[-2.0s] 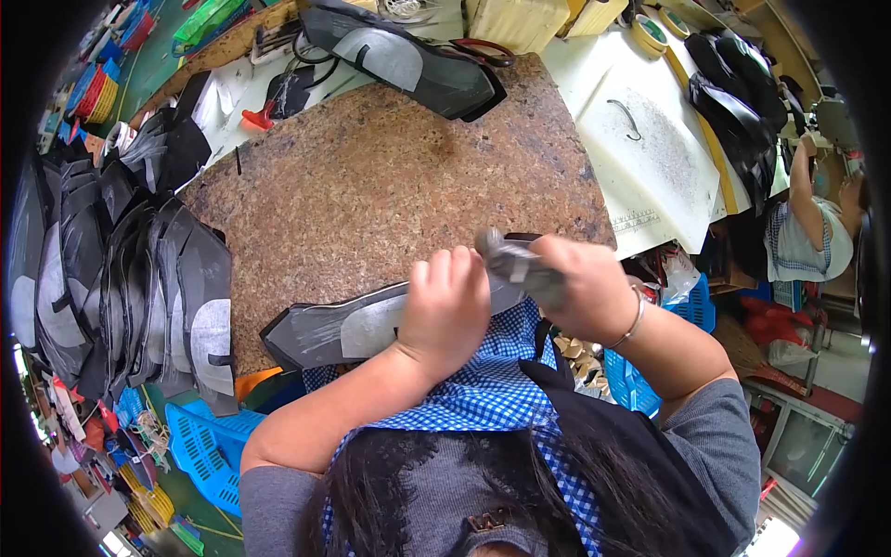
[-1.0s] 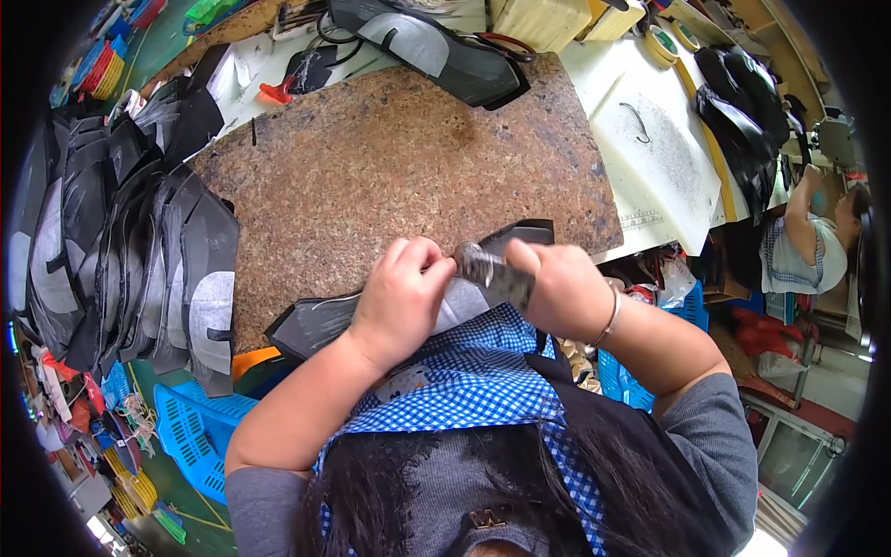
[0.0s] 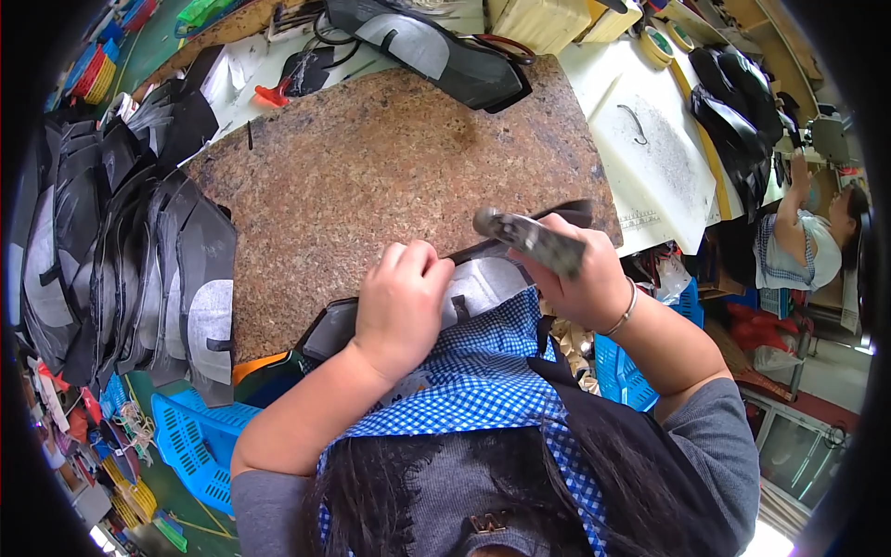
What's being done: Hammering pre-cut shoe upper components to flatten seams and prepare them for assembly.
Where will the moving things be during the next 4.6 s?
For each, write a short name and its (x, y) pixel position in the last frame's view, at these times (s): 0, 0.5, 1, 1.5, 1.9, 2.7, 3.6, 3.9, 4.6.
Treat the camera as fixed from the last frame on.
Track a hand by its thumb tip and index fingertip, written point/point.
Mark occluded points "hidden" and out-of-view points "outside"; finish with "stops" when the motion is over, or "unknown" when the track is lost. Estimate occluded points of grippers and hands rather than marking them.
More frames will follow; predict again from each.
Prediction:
claw hammer with wooden handle: (539, 244) (487, 271) (427, 322) (408, 298) (387, 285) (360, 290) (528, 65) (532, 79) (591, 181)
black and gray shoe upper: (462, 285) (440, 301) (436, 307) (431, 312) (429, 312) (429, 308) (424, 39) (431, 42) (431, 42)
black and gray shoe upper: (207, 304) (207, 304) (207, 304) (207, 304) (207, 304) (207, 304) (227, 284) (231, 295) (289, 281)
left hand: (446, 285)/(447, 267) (403, 304)/(403, 290) (374, 311)/(372, 302) (353, 328)/(357, 313) (350, 326)/(346, 313) (347, 334)/(341, 322) (241, 304)/(186, 298) (233, 310)/(197, 305) (280, 321)/(269, 311)
right hand: (520, 264)/(536, 246) (488, 290)/(499, 271) (439, 326)/(454, 304) (418, 324)/(430, 300) (380, 319)/(402, 290) (370, 317)/(383, 294) (480, 47)/(498, 46) (531, 92)/(540, 76) (329, 310)/(266, 280)

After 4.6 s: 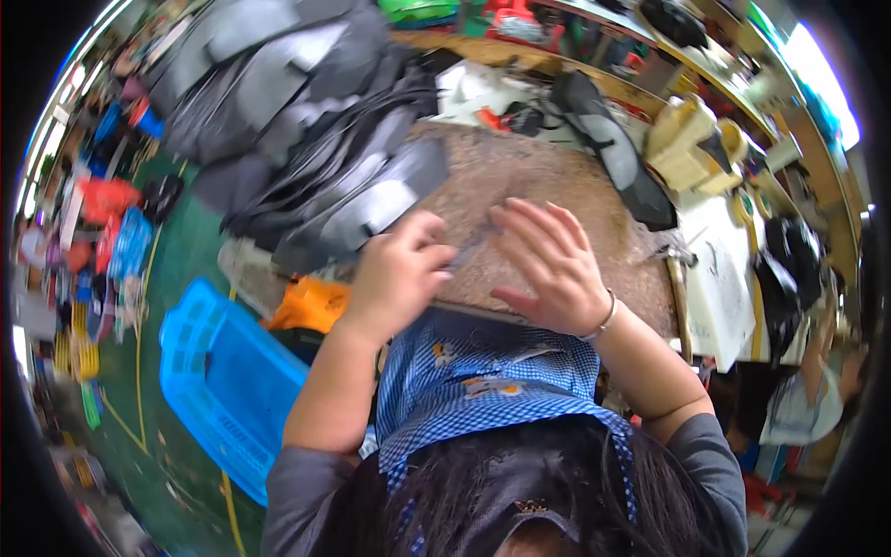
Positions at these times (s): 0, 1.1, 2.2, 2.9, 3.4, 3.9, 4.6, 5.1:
red-handled scissors: (653, 174) (653, 174) (653, 174) (653, 174) (653, 174) (650, 172) (620, 232) (558, 240)
black and gray shoe upper: (466, 251) (548, 307) (539, 296) (543, 305) (539, 307) (545, 310) (544, 304) (542, 301)
thin white reinforcing tape: hidden (616, 116) (531, 206) (538, 273) (534, 278) (525, 283) (506, 279) (496, 274)
left hand: (450, 272)/(448, 260) (540, 282)/(539, 258) (185, 275)/(199, 298) (466, 277)/(455, 291) (466, 280)/(443, 286) (466, 280)/(437, 279) (443, 279)/(447, 256) (420, 262)/(422, 242)
right hand: (510, 280)/(503, 227) (632, 115)/(634, 118) (752, 175)/(750, 178) (611, 261)/(613, 271) (594, 277)/(607, 273) (654, 181)/(654, 176) (639, 242)/(639, 217) (584, 255)/(582, 227)

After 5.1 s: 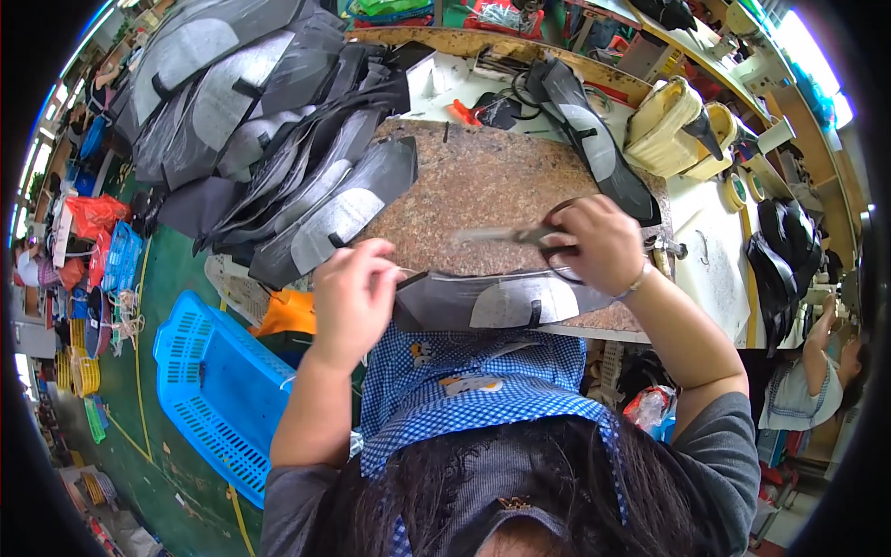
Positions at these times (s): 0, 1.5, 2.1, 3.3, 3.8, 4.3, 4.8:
claw hammer with wooden handle: (663, 262) (652, 307) (653, 292) (619, 309) (644, 292) (629, 288) (617, 293)
red-handled scissors: (532, 235) (706, 254) stops
black and gray shoe upper: (518, 299) (528, 324) (525, 321) (527, 327) (543, 316) (538, 322) (538, 327)
left hand: (388, 268)/(388, 248) (589, 298)/(601, 286) (593, 304)/(595, 295) (561, 311)/(567, 303) (572, 300)/(575, 293) (549, 306)/(555, 292) (536, 311)/(540, 301)
right hand: (561, 249)/(557, 221) (639, 329)/(647, 312) (629, 312)/(646, 303) (612, 318)/(626, 309) (622, 315)/(640, 304) (611, 318)/(625, 306) (596, 318)/(610, 307)

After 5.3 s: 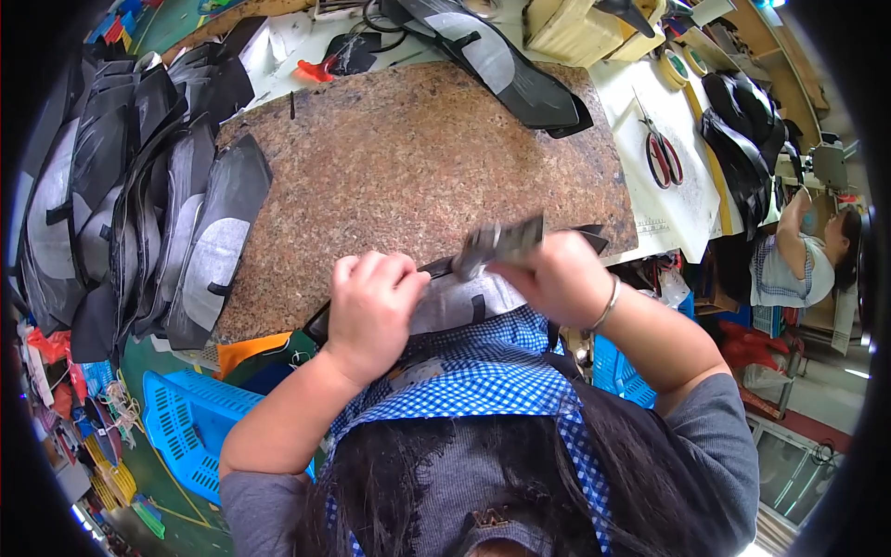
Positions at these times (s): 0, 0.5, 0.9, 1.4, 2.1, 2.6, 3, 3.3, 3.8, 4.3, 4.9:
claw hammer with wooden handle: (504, 244) (451, 291) (494, 198) (532, 256) (472, 268) (472, 260) (508, 227) (571, 248) (584, 89) (578, 163) (582, 181)
black and gray shoe upper: (462, 294) (455, 300) (472, 291) (515, 267) (520, 262) (525, 259) (500, 274) (500, 284) (509, 59) stops
black and gray shoe upper: (219, 245) (219, 245) (219, 245) (219, 245) (219, 245) (219, 245) (219, 245) (227, 238) (238, 244) (215, 249) (354, 332)
left hand: (421, 296)/(427, 281) (397, 294)/(395, 286) (415, 283)/(420, 276) (435, 287)/(441, 262) (420, 287)/(417, 265) (424, 297)/(418, 283) (368, 280)/(357, 272) (222, 255)/(189, 242) (237, 260)/(199, 244) (251, 293)/(216, 263) (263, 315)/(236, 295)
right hand: (505, 277)/(520, 257) (460, 291)/(478, 269) (481, 240)/(495, 227) (514, 273)/(519, 255) (474, 282)/(494, 260) (468, 280)/(485, 258) (514, 241)/(515, 214) (562, 253)/(572, 229) (549, 62)/(566, 66) (556, 164)/(561, 128) (419, 299)/(426, 264)

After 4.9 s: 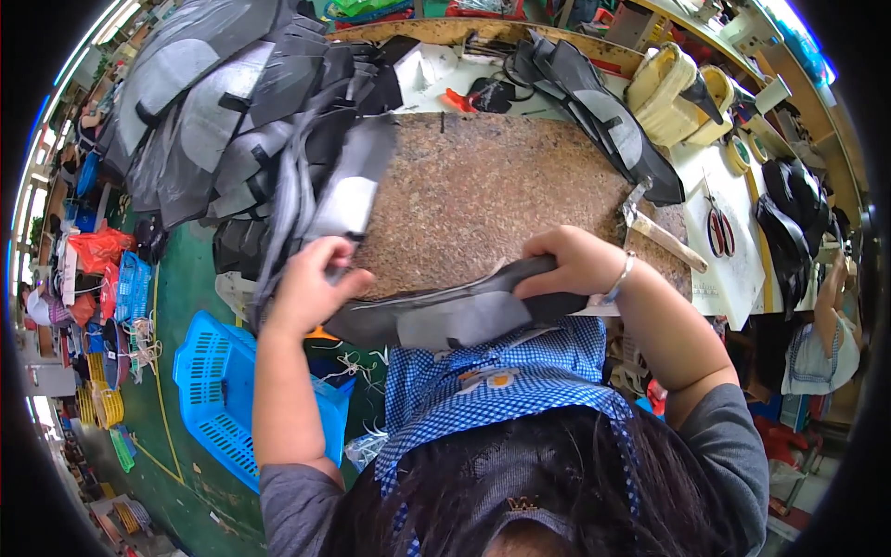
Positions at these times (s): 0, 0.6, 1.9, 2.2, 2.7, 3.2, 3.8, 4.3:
claw hammer with wooden handle: (660, 234) (660, 234) (657, 227) (661, 239) (666, 267) (645, 271) (644, 261) (659, 245)
black and gray shoe upper: (457, 315) (515, 301) (518, 291) (524, 295) (543, 296) (544, 298) (534, 301) (545, 299)
left hand: (377, 279)/(353, 256) (511, 303)/(499, 276) (552, 283)/(551, 253) (583, 283)/(585, 264) (594, 278)/(602, 262) (589, 278)/(596, 265) (572, 291)/(583, 280) (575, 280)/(581, 276)
right hand: (523, 297)/(531, 274) (581, 302)/(599, 278) (639, 239)/(653, 217) (638, 243)/(650, 223) (644, 289)/(661, 284) (634, 286)/(649, 274) (626, 284)/(637, 273) (638, 267)/(653, 260)

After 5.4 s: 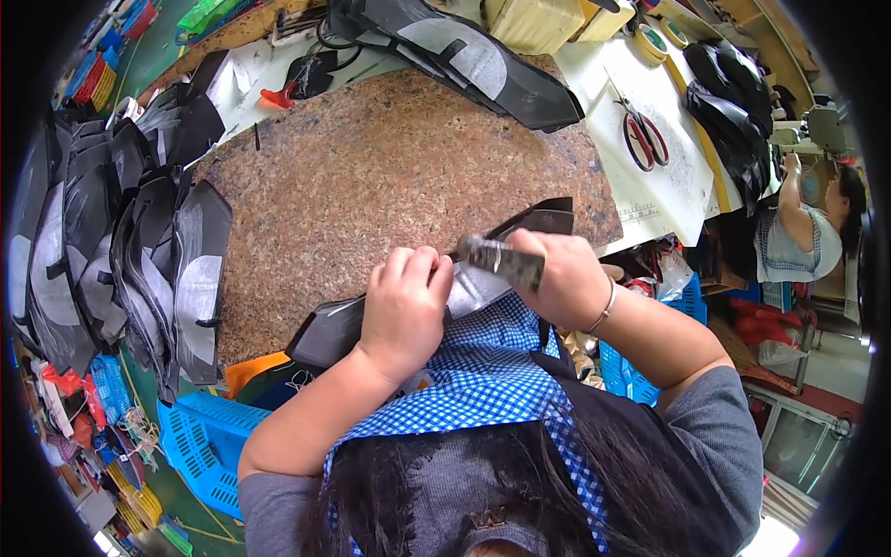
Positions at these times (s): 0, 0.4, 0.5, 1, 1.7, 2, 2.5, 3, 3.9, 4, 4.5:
claw hammer with wooden handle: (507, 262) (485, 284) (475, 291) (429, 319) (498, 228) (479, 263) (436, 292) (430, 263) (549, 209) (573, 154) (564, 67)
black and gray shoe upper: (452, 290) (443, 295) (441, 300) (434, 305) (478, 268) (482, 258) (480, 252) (482, 252) (483, 270) (443, 224) (443, 52)
black and gray shoe upper: (199, 281) (199, 281) (199, 281) (199, 281) (199, 281) (199, 281) (199, 281) (199, 281) (206, 267) (210, 273) (223, 293)
left hand: (443, 285)/(447, 267) (420, 302)/(423, 283) (403, 305)/(406, 283) (374, 312)/(373, 302) (419, 293)/(414, 270) (409, 307)/(409, 281) (393, 307)/(388, 290) (400, 307)/(386, 300) (212, 277)/(178, 269) (210, 276)/(177, 271) (241, 314)/(219, 307)
right hand: (516, 268)/(520, 247) (490, 289)/(498, 276) (485, 285)/(493, 273) (447, 304)/(450, 287) (503, 263)/(509, 235) (475, 284)/(482, 263) (451, 288)/(456, 264) (445, 290)/(447, 264) (554, 196)/(548, 175) (538, 173)/(541, 133) (530, 83)/(533, 81)

